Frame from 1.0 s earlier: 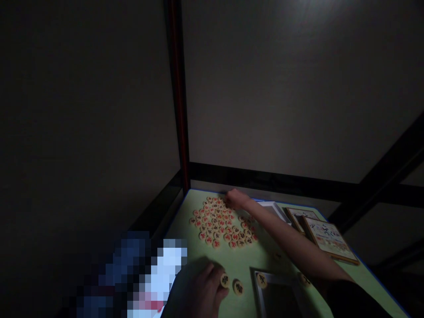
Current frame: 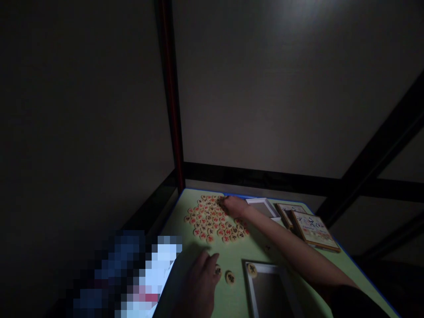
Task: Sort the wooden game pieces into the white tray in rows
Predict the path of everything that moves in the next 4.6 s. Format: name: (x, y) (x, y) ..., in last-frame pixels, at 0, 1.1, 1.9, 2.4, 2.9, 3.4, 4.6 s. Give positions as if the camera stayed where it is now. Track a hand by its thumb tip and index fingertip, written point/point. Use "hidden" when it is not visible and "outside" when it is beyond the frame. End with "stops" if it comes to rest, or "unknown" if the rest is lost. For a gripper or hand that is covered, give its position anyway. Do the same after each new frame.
left hand: (214, 275)/(220, 256) (251, 273)/(253, 267) (247, 271)/(249, 267) (248, 273)/(253, 272) (247, 270)/(254, 269) (248, 272)/(253, 268) (244, 273)/(254, 271)

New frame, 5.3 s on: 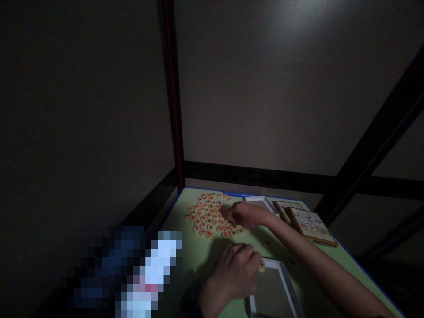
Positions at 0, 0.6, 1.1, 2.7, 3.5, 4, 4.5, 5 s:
round wooden game piece: hidden hidden hidden (261, 270) (253, 278) stops
left hand: (246, 271)/(256, 267) (241, 269)/(252, 266) (231, 243)/(241, 235) (242, 227)/(240, 237) (241, 240)/(243, 249) (242, 241)/(243, 250) (241, 247)/(247, 249) (218, 275)/(223, 259)
right hand: (239, 221)/(230, 225) (244, 229)/(237, 234) (246, 233)/(238, 230) (261, 271)/(250, 261) (257, 283)/(249, 272) (253, 281)/(243, 267) unknown

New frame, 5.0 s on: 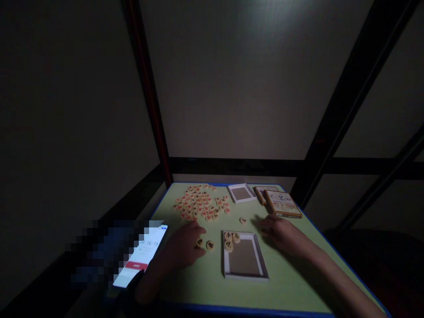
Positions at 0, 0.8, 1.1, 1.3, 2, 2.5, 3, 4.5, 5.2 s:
round wooden game piece: (200, 242) (206, 242) (208, 242) (209, 242) (220, 236) (226, 236) (228, 239) hidden hidden
round wooden game piece: (210, 245) (224, 239) (238, 248) stops
round wooden game piece: (243, 221) (243, 221) (243, 221) (243, 221) (243, 221) (243, 221) (243, 221) (244, 217) (245, 263)
round wooden game piece: (261, 231) (261, 231) (261, 231) (261, 231) (261, 231) (261, 231) (261, 231) hidden (252, 259)
left hand: (201, 250)/(206, 238) (220, 241)/(220, 233) (210, 246)/(212, 242) (211, 246)/(213, 249) (219, 241)/(223, 231) (231, 249)/(232, 228) (232, 257)/(237, 239) (223, 225)/(228, 234) (221, 229)/(226, 236)
right hand: (264, 231)/(259, 233) (231, 243)/(224, 238) (243, 249)/(237, 251) (242, 252)/(235, 254) (240, 246)/(231, 239) (245, 247)/(236, 245) (242, 248)/(234, 250) (245, 221)/(242, 221) (260, 264)/(248, 265)

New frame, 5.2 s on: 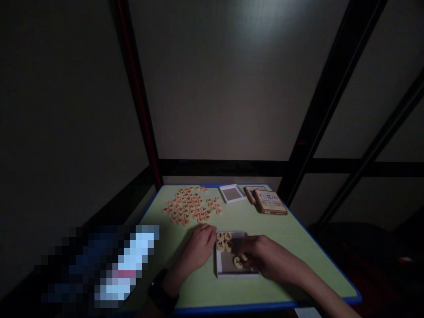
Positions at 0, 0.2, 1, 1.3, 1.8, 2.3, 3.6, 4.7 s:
round wooden game piece: (238, 261) (239, 262) (228, 260) stops
left hand: (214, 230)/(219, 237) (215, 231)/(220, 238) (215, 232)/(221, 239) (214, 232)/(219, 243) (217, 232)/(219, 241) (217, 232)/(218, 241) (216, 233)/(219, 240) (198, 224)/(198, 219)
right hand: (252, 262)/(240, 264) (248, 267)/(238, 269) (240, 264)/(241, 268) (233, 263)/(236, 268) (232, 265)/(236, 269) (233, 268)/(226, 262) (235, 265)/(221, 256) (219, 211)/(212, 212)

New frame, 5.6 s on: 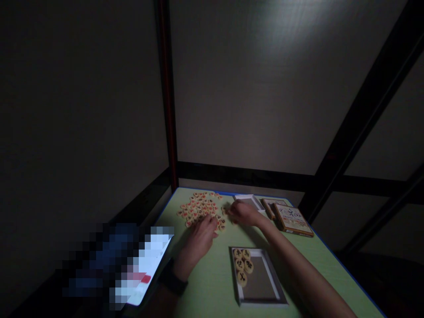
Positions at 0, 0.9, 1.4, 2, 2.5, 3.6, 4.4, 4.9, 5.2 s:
round wooden game piece: hidden hidden hidden (220, 200) (258, 268) (251, 279) stops
left hand: (212, 233)/(218, 225) (218, 229)/(219, 225) (217, 228)/(218, 223) (216, 226)/(217, 224) (231, 234)/(230, 242) (234, 242)/(229, 252) (234, 242)/(229, 252) (229, 247)/(226, 253) (227, 248)/(225, 250)
right hand: (233, 213)/(232, 213) (227, 209)/(219, 209) (225, 211)/(222, 210) (225, 207)/(220, 199) (261, 274)/(252, 272) (264, 286)/(249, 279) (260, 284)/(250, 283) (238, 213)/(234, 212) (230, 210)/(231, 209)

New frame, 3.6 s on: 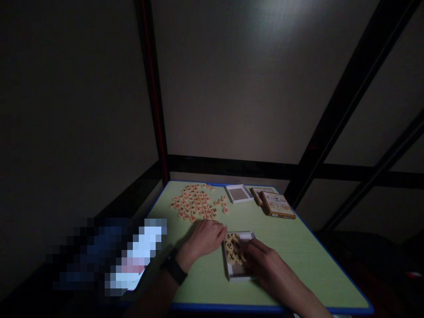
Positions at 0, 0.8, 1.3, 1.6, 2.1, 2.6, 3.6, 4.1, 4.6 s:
round wooden game piece: hidden hidden hidden hidden (221, 195) (224, 213) stops
left hand: (224, 228)/(220, 238) (225, 228)/(221, 237) (220, 233)/(218, 239) (219, 234)/(217, 236) (211, 221)/(211, 218) (213, 220)/(212, 218) (213, 221)/(211, 220) (213, 221)/(210, 221) (211, 220)/(210, 217)
right hand: (251, 264)/(238, 259) (248, 262)/(239, 262) (229, 202)/(225, 202) (222, 200)/(222, 199) (223, 199)/(220, 199) (229, 217)/(221, 214) stops

